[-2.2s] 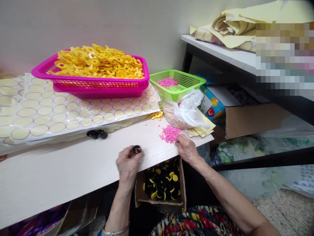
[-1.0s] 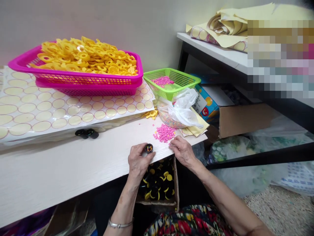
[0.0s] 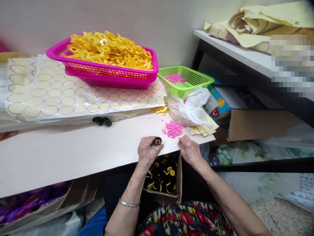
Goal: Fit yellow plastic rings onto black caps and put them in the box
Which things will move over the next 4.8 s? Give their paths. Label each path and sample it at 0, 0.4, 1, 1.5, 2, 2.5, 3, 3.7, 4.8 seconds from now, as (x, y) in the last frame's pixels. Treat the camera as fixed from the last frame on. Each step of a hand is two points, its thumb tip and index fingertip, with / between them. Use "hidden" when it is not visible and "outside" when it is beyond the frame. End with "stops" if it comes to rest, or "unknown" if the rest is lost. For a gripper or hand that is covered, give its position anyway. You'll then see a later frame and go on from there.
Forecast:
yellow plastic ring: hidden hidden hidden hidden hidden (156, 124) (156, 148) (158, 141) (157, 140)
left hand: (161, 145)/(158, 139) (158, 145)/(160, 142) (158, 146)/(159, 143) (159, 145)/(157, 140) (158, 146)/(154, 137) (150, 142)/(147, 134) (157, 150)/(155, 145) (152, 145)/(150, 139) (151, 137)/(152, 139)
right hand: (180, 143)/(179, 145) (159, 141)/(159, 144) (160, 140)/(159, 146) (163, 120)/(162, 122) (164, 114)/(161, 114) (161, 123)/(163, 120) (156, 157)/(153, 148) (157, 146)/(156, 142) (156, 144)/(156, 141)

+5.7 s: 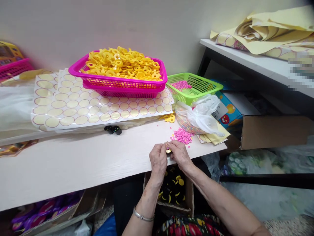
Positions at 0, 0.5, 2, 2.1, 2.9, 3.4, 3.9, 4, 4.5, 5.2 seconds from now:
black cap: (168, 153) (168, 153) (160, 154) (160, 154) (164, 161) (189, 204) (192, 202) (192, 202) (186, 201) (179, 201)
yellow plastic ring: (168, 151) (168, 151) (161, 151) (161, 151) (165, 156) (191, 198) (198, 193) (192, 196) (195, 197) (180, 197)
left hand: (166, 145)/(168, 148) (167, 145)/(168, 148) (159, 148)/(160, 151) (161, 147)/(161, 153) (168, 168)/(166, 155) (192, 201)/(194, 192) (194, 199)/(202, 197) (191, 197)/(197, 192) (194, 202)/(202, 201) (174, 203)/(181, 194)
right hand: (168, 143)/(167, 149) (168, 142)/(168, 149) (161, 155)/(163, 153) (160, 155)/(162, 153) (163, 159)/(165, 158) (209, 206)/(185, 185) (194, 206)/(190, 186) (191, 203)/(186, 184) (193, 211)/(188, 187) (178, 207)/(170, 192)

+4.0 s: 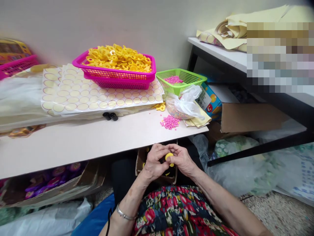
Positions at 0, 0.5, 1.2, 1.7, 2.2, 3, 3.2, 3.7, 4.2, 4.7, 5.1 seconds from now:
black cap: (169, 160) (165, 161) (161, 163) (158, 151) hidden hidden hidden hidden hidden hidden hidden
black cap: (114, 117) (114, 117) (114, 117) (114, 117) (127, 120) (151, 126) stops
yellow plastic ring: (169, 157) (172, 158) (162, 162) hidden hidden hidden hidden hidden hidden hidden hidden
left hand: (169, 159)/(174, 155) (171, 161)/(177, 160) (157, 165)/(163, 158) (117, 116)/(113, 119) unknown
right hand: (167, 160)/(166, 150) (169, 166)/(167, 152) (160, 168)/(155, 160) (163, 158)/(161, 156) (177, 129)/(176, 131) (177, 128)/(176, 131) (177, 127)/(176, 130) (176, 128)/(175, 130) (154, 125)/(154, 128) (154, 127)/(153, 129) (159, 111)/(158, 110)

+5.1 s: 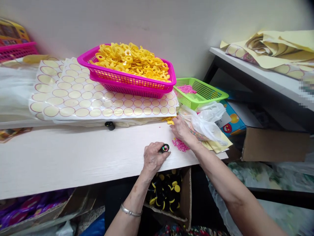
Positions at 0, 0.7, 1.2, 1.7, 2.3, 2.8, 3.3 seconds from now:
yellow plastic ring: hidden (173, 126) (165, 159) (168, 148) (167, 147) (167, 148) (166, 149)
left hand: (169, 152)/(167, 147) (160, 153)/(162, 142) (163, 154)/(162, 154) (162, 142)/(160, 143) (168, 143)/(162, 146) (168, 141)/(164, 146) (168, 140)/(161, 143)
right hand: (173, 127)/(172, 125) (173, 129)/(173, 128) (162, 163)/(164, 159) (166, 153)/(166, 149) (163, 152)/(165, 147) (169, 141)/(165, 146) (168, 141)/(167, 147)

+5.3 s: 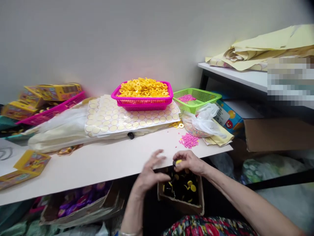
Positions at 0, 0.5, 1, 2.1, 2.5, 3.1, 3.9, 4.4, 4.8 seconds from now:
black cap: (177, 163) (182, 182) hidden hidden hidden hidden hidden hidden hidden
black cap: (131, 135) (132, 134) (158, 150) (166, 152) (170, 154) (174, 155) stops
yellow plastic ring: (179, 162) (182, 179) hidden hidden hidden hidden hidden hidden hidden
small multicolored beads: hidden hidden hidden hidden hidden (179, 155) (180, 155) (182, 150) (183, 147)
left hand: (170, 179)/(167, 159) (138, 134)/(134, 135) (164, 152)/(160, 148) (171, 156)/(168, 150) (170, 157)/(171, 151) (172, 160)/(176, 150) (172, 159)/(177, 149) (178, 159)/(175, 153) (181, 159)/(177, 154)
right hand: (178, 167)/(175, 162) (181, 185)/(182, 179) (178, 156)/(177, 158) (176, 150)/(175, 153) (179, 142)/(173, 145) (185, 143)/(178, 148) (184, 141)/(177, 148) (187, 140)/(182, 143) (180, 148)/(182, 144)

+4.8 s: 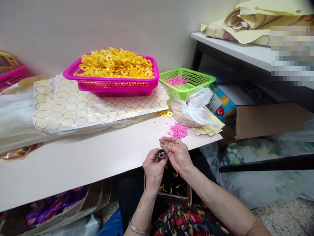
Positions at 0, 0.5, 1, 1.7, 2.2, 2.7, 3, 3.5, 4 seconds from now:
black cap: (161, 155) (162, 148) (150, 140) (153, 142) (152, 144) (151, 145) (153, 143) stops
small multicolored beads: (169, 144) (170, 137) hidden hidden hidden hidden hidden hidden hidden
left hand: (168, 156)/(163, 150) (168, 150)/(164, 145) (155, 142)/(149, 136) (157, 146)/(155, 140) (154, 146)/(156, 142) (154, 146)/(156, 144) (156, 146)/(156, 141) stops
right hand: (166, 145)/(168, 140) (164, 138)/(166, 133) (190, 101)/(186, 102) (164, 141)/(162, 144) (154, 141)/(153, 144) (152, 143)/(151, 144) (156, 136)/(154, 137) (169, 116)/(168, 116) (169, 119)/(168, 118)

